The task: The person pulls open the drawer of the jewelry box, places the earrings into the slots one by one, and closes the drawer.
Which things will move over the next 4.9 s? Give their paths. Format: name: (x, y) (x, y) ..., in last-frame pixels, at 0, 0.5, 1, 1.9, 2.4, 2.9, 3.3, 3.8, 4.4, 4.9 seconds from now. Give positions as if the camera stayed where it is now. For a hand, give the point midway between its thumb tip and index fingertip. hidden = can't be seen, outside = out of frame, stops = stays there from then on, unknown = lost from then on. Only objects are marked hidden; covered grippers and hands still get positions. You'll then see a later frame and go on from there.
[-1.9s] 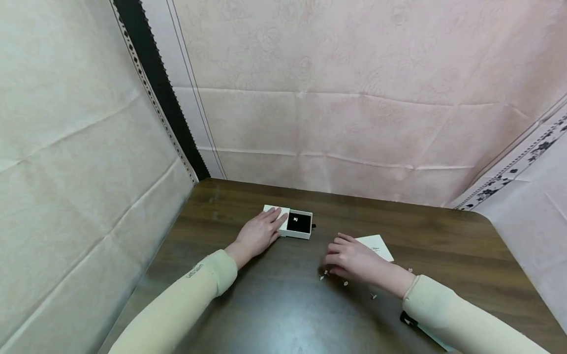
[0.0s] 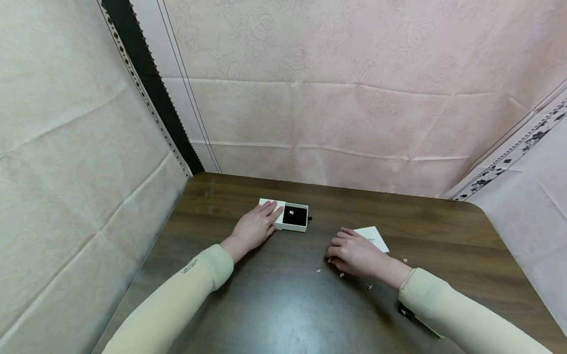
small stud earring: (330, 261) (328, 261) (323, 261) (322, 260) (322, 260) (322, 261) (320, 258) (312, 227) (303, 215) (299, 216)
right hand: (329, 259) (329, 262) (324, 261) (321, 258) (321, 259) (320, 259) (319, 255) (312, 227) (303, 215) (299, 215)

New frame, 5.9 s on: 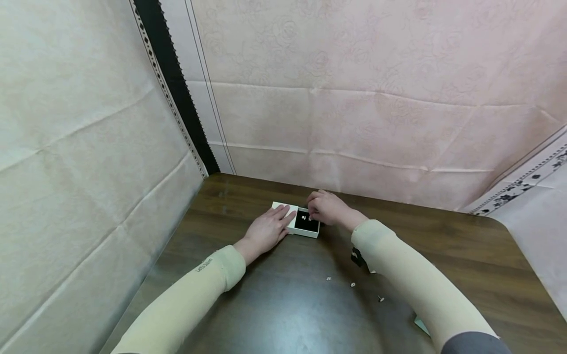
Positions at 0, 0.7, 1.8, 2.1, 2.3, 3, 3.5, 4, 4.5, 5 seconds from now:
right hand: (310, 217) (310, 216) (325, 219) (322, 225) (321, 227) (320, 226) (318, 225) (313, 224) (309, 223) (307, 223)

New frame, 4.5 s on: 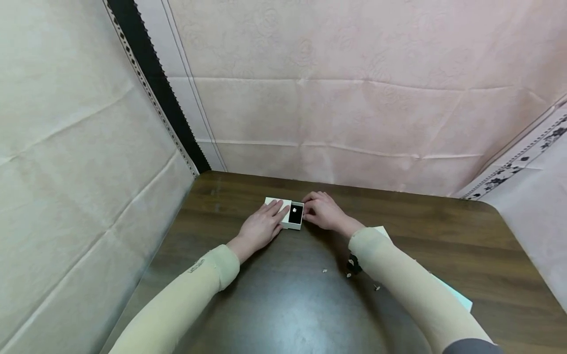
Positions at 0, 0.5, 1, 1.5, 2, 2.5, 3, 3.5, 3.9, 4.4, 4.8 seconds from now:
white drawer jewelry box: (379, 236) (379, 236) (379, 236) (379, 236) (379, 236) (379, 236) (379, 236) (379, 236) (377, 250) (376, 249) (367, 244)
left hand: (284, 217) (284, 218) (284, 217) (285, 218) (284, 218) (286, 216) (291, 216) (291, 227) (288, 237) (283, 241) (281, 242)
right hand: (303, 217) (301, 217) (297, 217) (292, 217) (294, 215) (313, 215) (341, 218) (362, 224) (367, 237) (364, 247) (358, 243)

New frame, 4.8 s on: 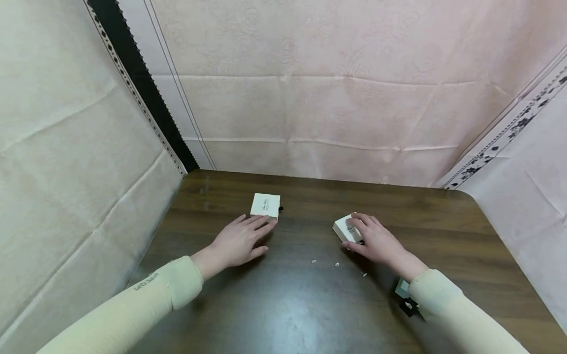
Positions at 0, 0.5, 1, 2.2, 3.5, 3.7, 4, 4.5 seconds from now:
white drawer jewelry box: (350, 230) (341, 228) (329, 224) (318, 212) stops
left hand: (270, 236) (270, 235) (270, 236) (271, 233) (320, 215) (325, 214) stops
right hand: (345, 233) (337, 230) (324, 226) (314, 217) (344, 207) stops

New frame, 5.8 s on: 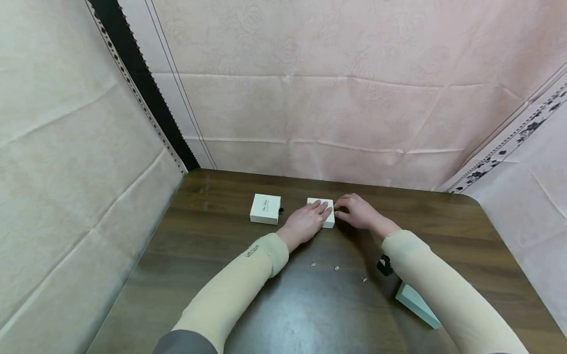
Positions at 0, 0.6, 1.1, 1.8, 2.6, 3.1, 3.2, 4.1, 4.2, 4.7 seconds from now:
right hand: (333, 211) (334, 213) (338, 214) (342, 215) (349, 216) (354, 216) (356, 217) (357, 216) (359, 215) (353, 226)

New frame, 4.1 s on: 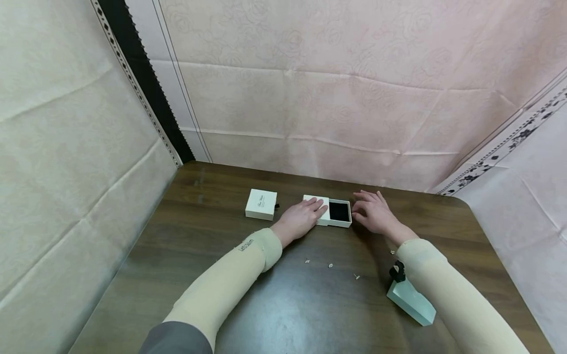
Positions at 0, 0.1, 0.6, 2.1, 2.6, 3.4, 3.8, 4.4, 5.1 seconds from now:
small stud earring: (307, 262) (307, 262) (307, 262) (307, 261) (305, 265) (334, 239) (345, 214) (339, 210) (334, 211)
right hand: (352, 214) (354, 214) (348, 224) (306, 262) (304, 263) (334, 238) (346, 213) (340, 209) (334, 210)

